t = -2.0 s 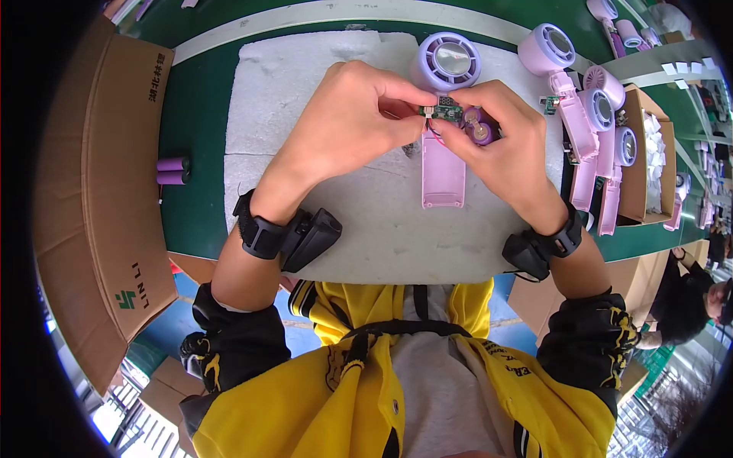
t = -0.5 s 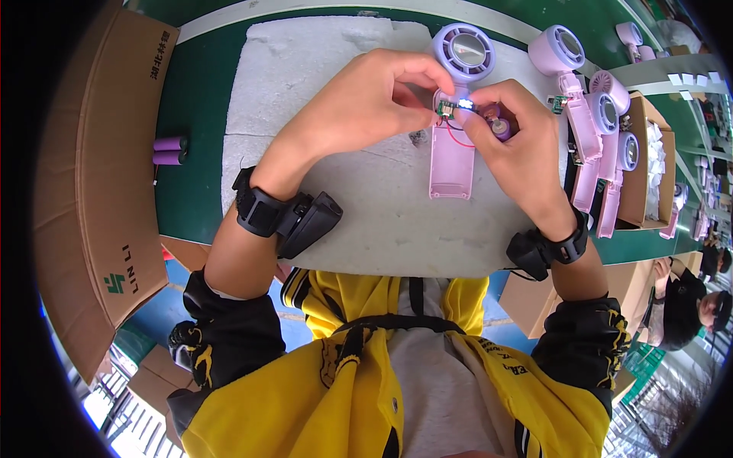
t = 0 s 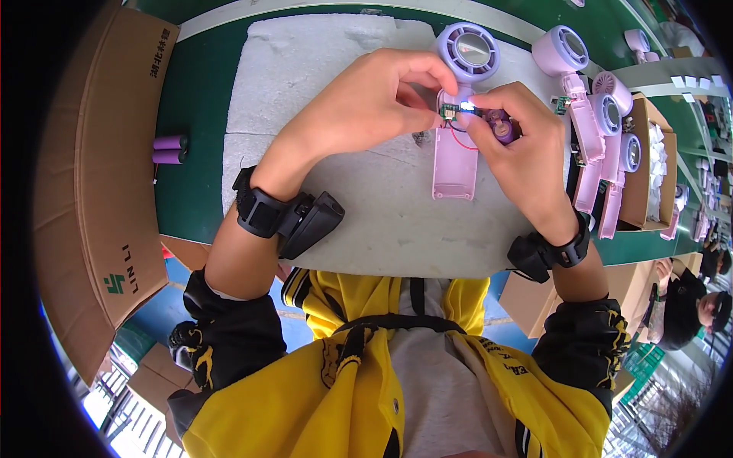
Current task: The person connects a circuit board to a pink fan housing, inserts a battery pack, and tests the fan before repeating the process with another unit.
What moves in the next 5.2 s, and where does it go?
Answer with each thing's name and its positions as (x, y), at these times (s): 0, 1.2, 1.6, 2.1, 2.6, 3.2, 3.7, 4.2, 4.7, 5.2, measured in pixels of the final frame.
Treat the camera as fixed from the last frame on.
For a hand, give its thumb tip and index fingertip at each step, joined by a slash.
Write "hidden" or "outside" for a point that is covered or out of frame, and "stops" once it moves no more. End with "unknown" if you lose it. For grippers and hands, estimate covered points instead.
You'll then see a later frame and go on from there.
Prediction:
pink fan housing with lavender head: (459, 117) (460, 117) (436, 84) (433, 85) (440, 88) (442, 87) (445, 85) (439, 87) (441, 88) (432, 85)
purple battery pack: (499, 126) (519, 152) (488, 112) (474, 112) (475, 112) (480, 110) (484, 107) (487, 110) (494, 148) (489, 139)
small green circuit board: (456, 110) (461, 114) (435, 81) (433, 85) (441, 85) (444, 83) (447, 80) (441, 84) (442, 86) (429, 87)
left hand: (433, 120)/(450, 99) (442, 116)/(473, 103) (420, 97)/(446, 74) (420, 101)/(445, 78) (424, 98)/(451, 80) (431, 98)/(455, 77) (431, 91)/(457, 72) (428, 97)/(452, 77) (428, 101)/(450, 79) (418, 97)/(436, 73)
right hand: (467, 118)/(477, 103) (483, 150)/(475, 109) (497, 126)/(493, 95) (490, 125)/(493, 115) (495, 126)/(499, 123) (494, 118)/(499, 113) (511, 116)/(512, 103) (552, 125)/(559, 91) (490, 150)/(468, 95) (505, 187)/(454, 88)

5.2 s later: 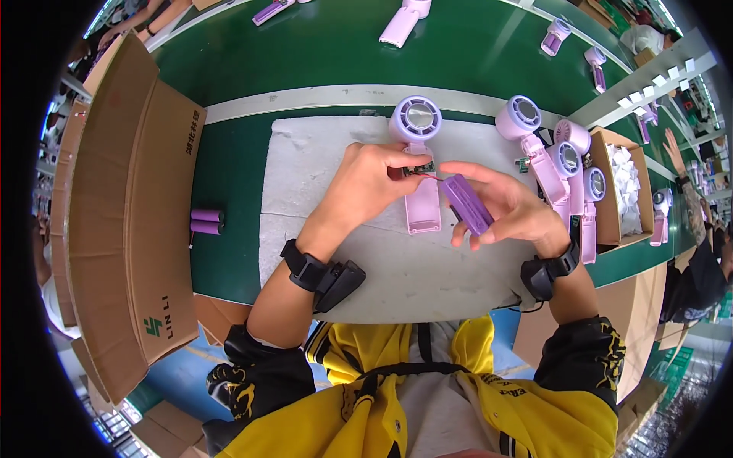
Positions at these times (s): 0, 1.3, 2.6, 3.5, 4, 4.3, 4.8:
pink fan housing with lavender head: (420, 167) (425, 170) (426, 168) (448, 32) stops
pink fan housing with lavender head: (534, 149) (534, 149) (534, 149) (527, 130) (481, 167) (431, 172) (442, 176)
purple battery pack: (467, 205) (431, 208) (426, 200) (452, 46) stops
purple battery pack: (207, 221) (207, 221) (207, 221) (207, 221) (207, 221) (219, 225) (490, 192)
small green circuit board: (521, 165) (521, 165) (521, 165) (521, 165) (466, 182) (407, 175) (402, 172)
left hand: (412, 178)/(423, 156) (415, 176)/(434, 160) (424, 197)/(432, 161) (387, 124)/(383, 106) (290, 156)/(287, 127) (214, 225)/(223, 199) (370, 209)/(395, 172)
right hand: (485, 240)/(438, 168) (437, 236)/(434, 200) (426, 231)/(423, 171) (525, 129)/(540, 90) (464, 146)/(477, 104) (418, 146)/(432, 104) (424, 144)/(411, 125)

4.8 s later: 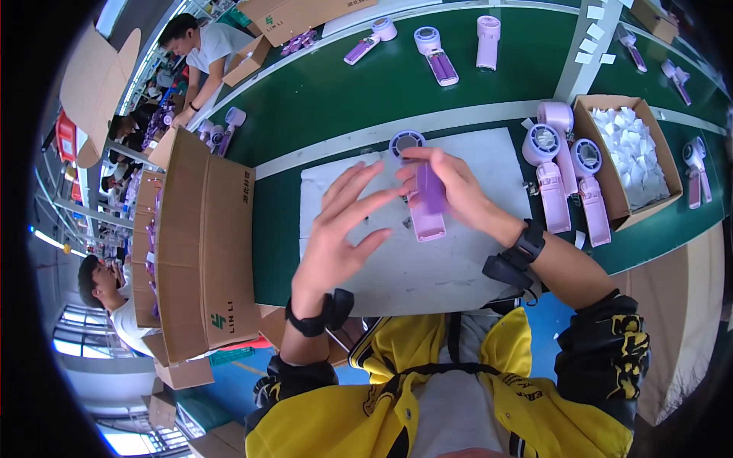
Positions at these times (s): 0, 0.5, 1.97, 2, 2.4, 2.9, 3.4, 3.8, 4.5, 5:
purple battery pack: (431, 188) (440, 170) (430, 192) (430, 192) (433, 189) (436, 194) (444, 195) (441, 188) (448, 188) (449, 186)
left hand: (377, 222)/(384, 190) (419, 205)/(415, 182) (417, 198)/(428, 185) (418, 196)/(428, 185) (424, 200)/(433, 189) (422, 202)/(426, 193) (426, 185)/(427, 182) (425, 189)/(426, 188) (424, 182)/(425, 185) (419, 198)/(426, 176)
right hand: (415, 164)/(407, 151) (434, 178)/(423, 141) (442, 198)/(422, 167) (443, 198)/(422, 168) (449, 199)/(427, 163) (435, 211)/(436, 182) (442, 196)/(435, 183) (440, 188)/(435, 178) (439, 191)/(436, 184) (440, 191)/(436, 185)

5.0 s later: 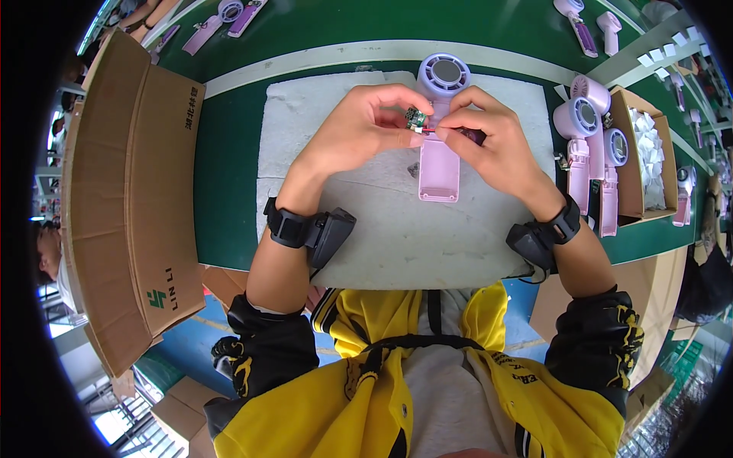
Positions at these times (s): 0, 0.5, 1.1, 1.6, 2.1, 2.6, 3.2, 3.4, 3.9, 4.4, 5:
purple battery pack: (471, 135) (467, 136) (466, 136) (465, 137) (464, 136) (465, 139) (463, 146) (463, 150) (462, 165) stops
small green circuit board: (416, 119) (412, 116) (410, 115) (409, 117) (411, 118) (414, 113) (424, 111) (422, 114) (436, 116) (440, 122) (438, 123)
left hand: (420, 141)/(433, 115) (415, 140)/(420, 116) (410, 140)/(412, 116) (410, 141)/(409, 120) (414, 138)/(412, 113) (417, 139)/(412, 113) (415, 132)/(423, 106) (414, 133)/(428, 104) (416, 129)/(429, 107) (414, 133)/(428, 115) (419, 140)/(429, 118)
right hand: (446, 136)/(442, 129) (441, 135)/(443, 130) (440, 136)/(442, 130) (439, 136)/(442, 130) (440, 136)/(444, 131) (441, 135)/(449, 133) (436, 140)/(442, 132) (431, 143)/(435, 127) (435, 131)/(440, 104) stops

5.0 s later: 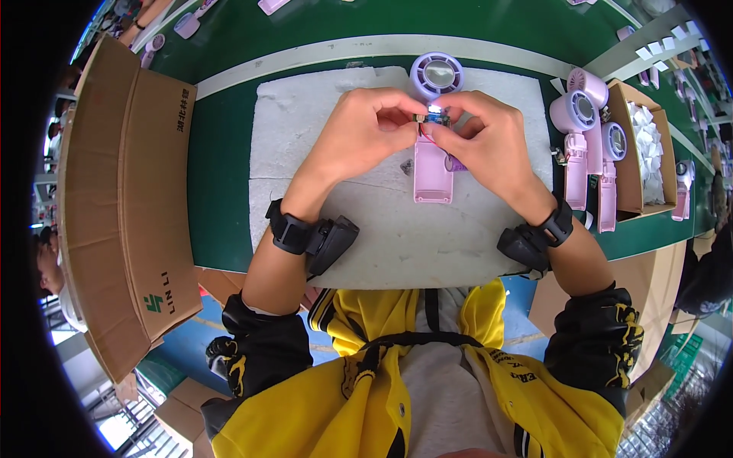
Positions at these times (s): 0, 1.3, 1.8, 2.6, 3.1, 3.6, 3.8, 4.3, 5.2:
pink fan housing with lavender head: (434, 132) (434, 132) (434, 132) (418, 115) (421, 116) (425, 116) (430, 115) (435, 115) (428, 113)
purple battery pack: (456, 163) (456, 163) (456, 163) (466, 141) (460, 143) (465, 142) (469, 142) (485, 147) (487, 159)
small green circuit board: (433, 118) (432, 123) (431, 122) (419, 110) (424, 110) (429, 110) (434, 109) (442, 108) (435, 109)
left hand: (414, 136)/(424, 113) (415, 139)/(429, 112) (416, 136)/(435, 114) (403, 127)/(427, 104) (412, 128)/(432, 104) (419, 128)/(439, 105) (423, 126)/(444, 103) (432, 126)/(455, 105) (424, 125)/(443, 100)
right hand: (433, 129)/(437, 103) (441, 128)/(441, 112) (439, 123)/(445, 111) (464, 146)/(464, 115) (483, 157)/(487, 148) (490, 152)/(486, 140) (493, 152)/(492, 144) (601, 122)/(598, 110) (481, 152)/(467, 142)

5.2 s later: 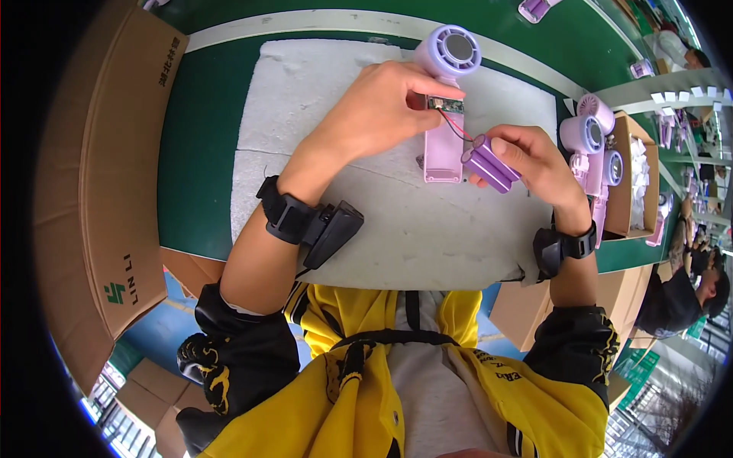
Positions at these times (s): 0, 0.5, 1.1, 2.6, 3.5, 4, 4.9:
pink fan housing with lavender head: (444, 108) (446, 110) (445, 108) (450, 109) (455, 124) outside outside
purple battery pack: (490, 164) (501, 152) (460, 158) (448, 145) (456, 165) outside outside
small green circuit board: (446, 104) (442, 106) (454, 107) (446, 104) (458, 123) hidden hidden
left hand: (431, 119)/(456, 97) (435, 120)/(454, 95) (442, 113)/(457, 95) (443, 133)/(459, 96) (452, 154)/(470, 114) (428, 101)/(436, 68) (456, 102)/(461, 87)
right hand: (487, 156)/(471, 143) (517, 203)/(475, 110) (462, 205)/(454, 120) (441, 171)/(463, 129) (462, 164)/(463, 135) (520, 23)/(541, 8) (576, 45)/(575, 33)

